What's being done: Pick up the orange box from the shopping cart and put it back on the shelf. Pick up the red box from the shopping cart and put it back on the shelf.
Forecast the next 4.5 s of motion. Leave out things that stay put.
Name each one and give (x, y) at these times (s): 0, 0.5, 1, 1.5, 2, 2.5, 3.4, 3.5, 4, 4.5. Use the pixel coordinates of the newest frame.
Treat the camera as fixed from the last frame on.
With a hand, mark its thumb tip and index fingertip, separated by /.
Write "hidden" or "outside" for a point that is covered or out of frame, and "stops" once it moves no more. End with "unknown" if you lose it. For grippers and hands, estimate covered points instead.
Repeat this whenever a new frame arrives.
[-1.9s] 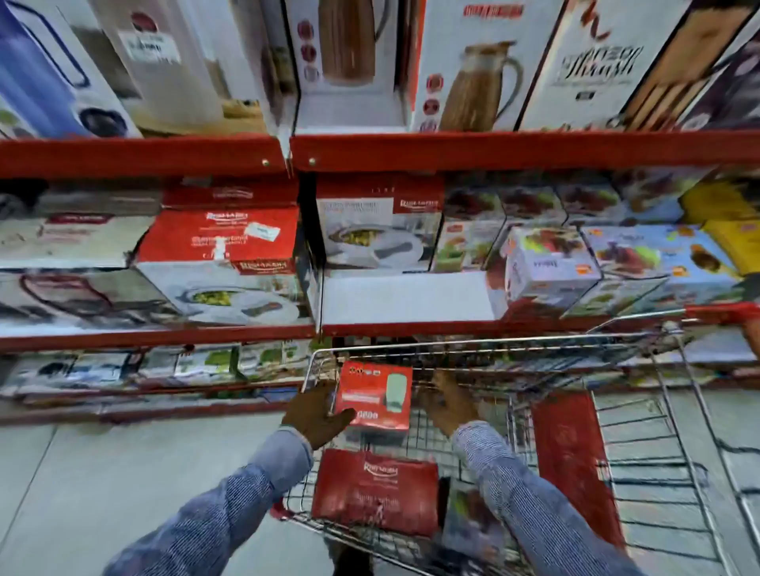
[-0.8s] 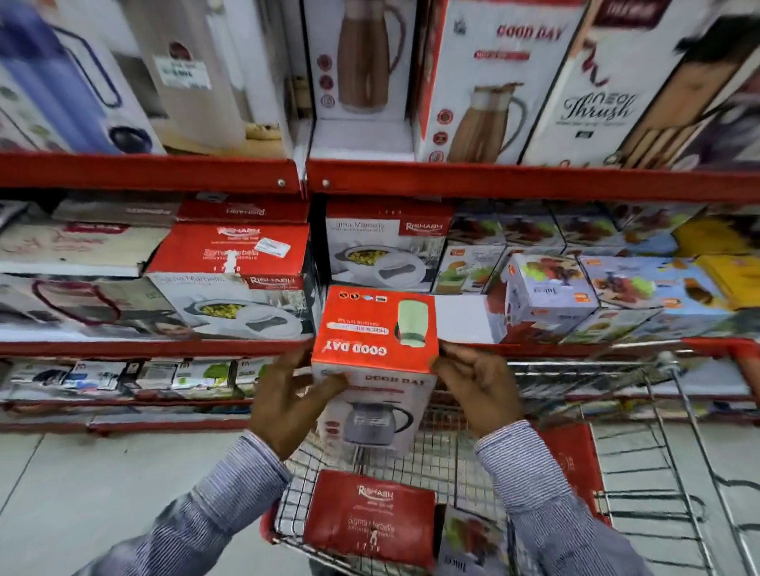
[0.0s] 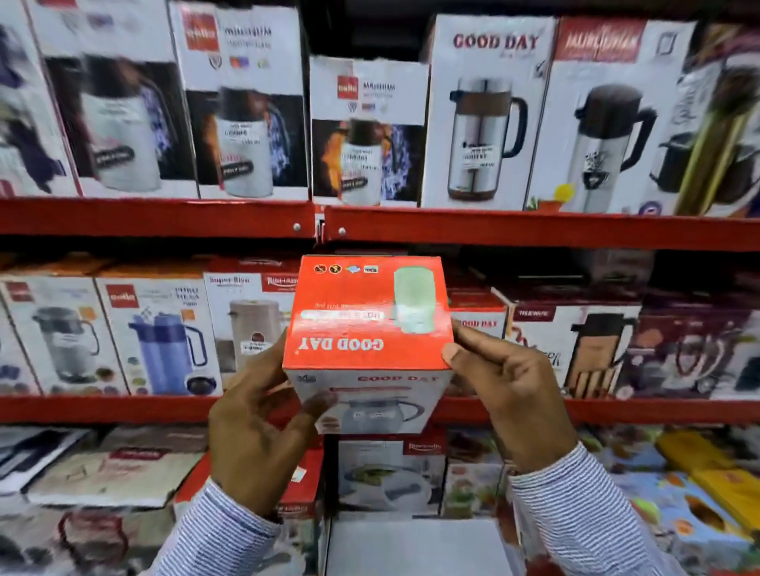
orange and white Good Day flask box: (369, 342) (370, 322) (376, 329) (374, 333) (366, 340) stops
red Rishabh casserole box: outside outside outside outside outside outside outside outside (417, 557) (400, 504)
left hand: (334, 399)/(307, 341) (336, 360)/(317, 321) (344, 332)/(325, 283) (344, 314)/(330, 267) (383, 403)/(366, 334) outside outside outside (353, 521)/(338, 511) (345, 496)/(335, 480)
right hand: (444, 354)/(443, 320) (424, 317)/(421, 288) (420, 288)/(422, 281) (418, 275)/(418, 273) (421, 365)/(441, 313) outside/(481, 564) outside outside (500, 528)/(489, 532) (471, 504)/(463, 486)

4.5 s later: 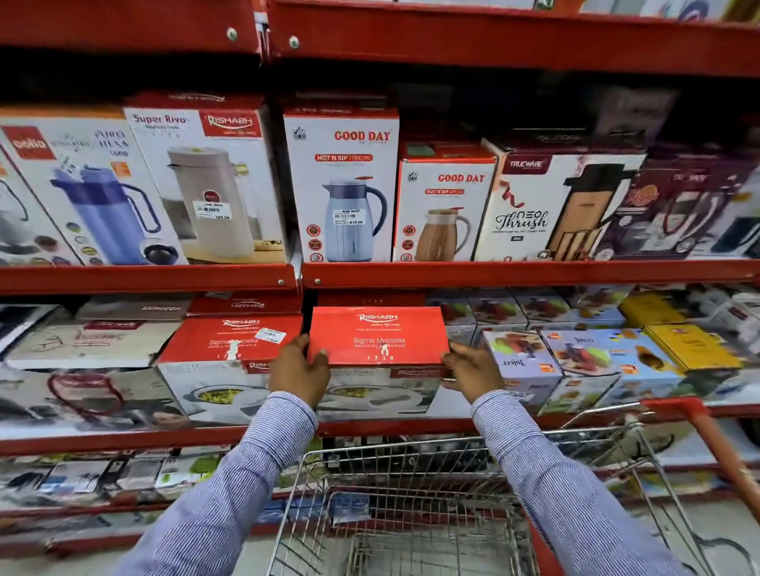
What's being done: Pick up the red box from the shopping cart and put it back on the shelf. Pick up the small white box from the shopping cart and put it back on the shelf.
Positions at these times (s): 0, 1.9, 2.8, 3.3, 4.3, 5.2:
small white juicer box: hidden outside (541, 413) (545, 373) (508, 359) (511, 351)
left hand: (323, 350)/(313, 339) outside (468, 426)/(455, 412) (472, 388)/(453, 366) (442, 397)/(450, 384) (449, 388)/(456, 336)
right hand: (444, 354)/(437, 341) outside (531, 414)/(525, 404) (529, 371)/(517, 358) (492, 372)/(491, 365) (485, 390)/(482, 335)

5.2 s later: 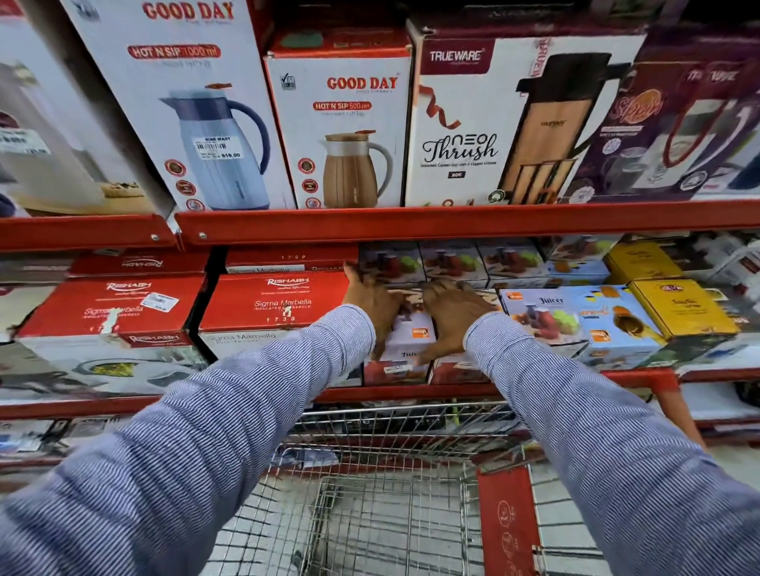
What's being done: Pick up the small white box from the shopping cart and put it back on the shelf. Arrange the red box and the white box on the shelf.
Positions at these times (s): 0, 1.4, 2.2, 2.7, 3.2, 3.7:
red Rishabh casserole box: (275, 318) (282, 331) (276, 335) (240, 340) stops
small white juicer box: (404, 338) (201, 390) stops
left hand: (375, 362)/(394, 298) (240, 379)/(219, 366) (235, 384)/(219, 354) (157, 208)/(126, 174) (168, 147)/(103, 79) (159, 138)/(97, 75)
right hand: (417, 365)/(427, 297) (349, 350)/(355, 331) (350, 359)/(357, 338) (247, 153)/(262, 113) (223, 58)/(252, 19) (221, 68)/(241, 16)

